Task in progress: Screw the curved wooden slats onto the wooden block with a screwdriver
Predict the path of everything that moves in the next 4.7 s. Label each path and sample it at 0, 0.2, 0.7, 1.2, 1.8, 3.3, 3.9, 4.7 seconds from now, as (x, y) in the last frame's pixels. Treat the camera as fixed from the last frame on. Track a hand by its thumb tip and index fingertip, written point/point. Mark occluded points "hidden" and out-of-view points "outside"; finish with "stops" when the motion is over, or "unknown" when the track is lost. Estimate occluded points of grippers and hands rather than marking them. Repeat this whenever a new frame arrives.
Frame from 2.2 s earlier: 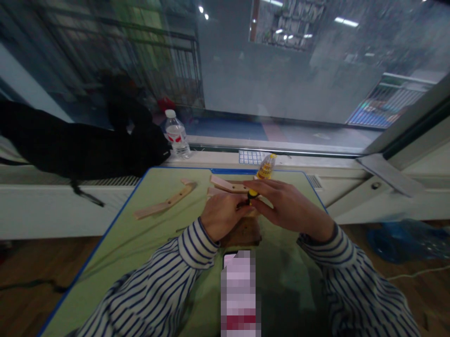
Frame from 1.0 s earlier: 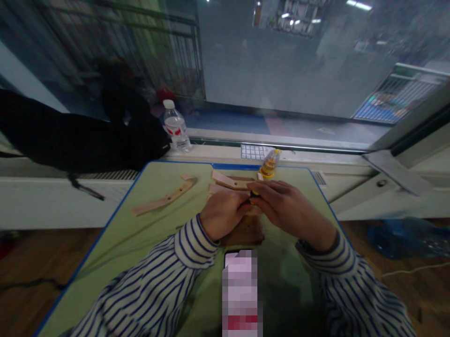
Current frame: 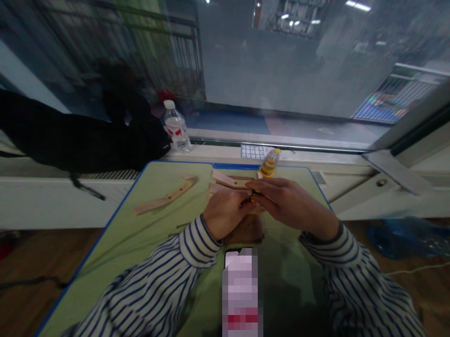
yellow and black screwdriver: (254, 194) (254, 193) (255, 193) (255, 194) (257, 193) (283, 218) (273, 214) (272, 227)
wooden block with curved slats attached: (241, 215) (241, 214) (242, 215) (242, 215) (242, 215) (235, 211) (236, 210) (225, 205)
left hand: (255, 202)/(250, 204) (255, 201)/(254, 202) (253, 202)/(256, 202) (255, 203)/(254, 204) (255, 203)/(254, 203) (217, 232)/(209, 221) (224, 250)/(216, 229) (213, 236)/(215, 222)
right hand: (256, 198)/(245, 187) (256, 197)/(245, 186) (255, 198)/(247, 186) (253, 199)/(246, 188) (256, 200)/(248, 185) (288, 229)/(287, 219) (280, 238)/(278, 224) (261, 246)/(255, 231)

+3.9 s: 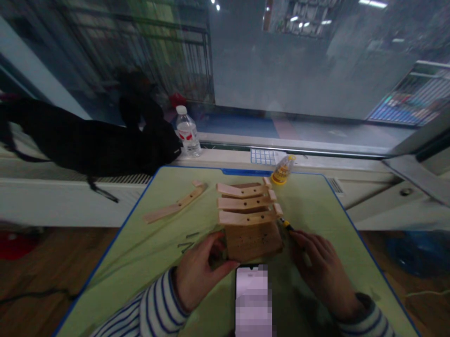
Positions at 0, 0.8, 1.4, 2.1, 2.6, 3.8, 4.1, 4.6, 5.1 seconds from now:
yellow and black screwdriver: (288, 227) (289, 242) (289, 242) (289, 242) (289, 242) (289, 242) (289, 242) (289, 242) hidden
wooden block with curved slats attached: (250, 224) (239, 218) (239, 218) (239, 218) (239, 218) (245, 222) (247, 219) (250, 219) (253, 223)
small dark screw: (193, 234) (193, 234) (193, 234) (194, 236) (193, 234) hidden hidden (270, 229) (271, 238)
left hand: (235, 263)/(226, 238) (224, 247)/(225, 231) (176, 238)/(180, 235) (182, 238)/(186, 237) (186, 240)/(189, 230) (221, 226)/(222, 215) (229, 223)/(222, 209) (236, 238)/(227, 221) (241, 248)/(233, 228)
right hand: (295, 251)/(292, 237) (275, 260)/(268, 243) (244, 257)/(235, 250) (205, 236)/(204, 240) (200, 236)/(202, 239) (256, 245)/(249, 242) (273, 240)/(268, 238) (276, 237)/(274, 236) (275, 245)/(273, 241)

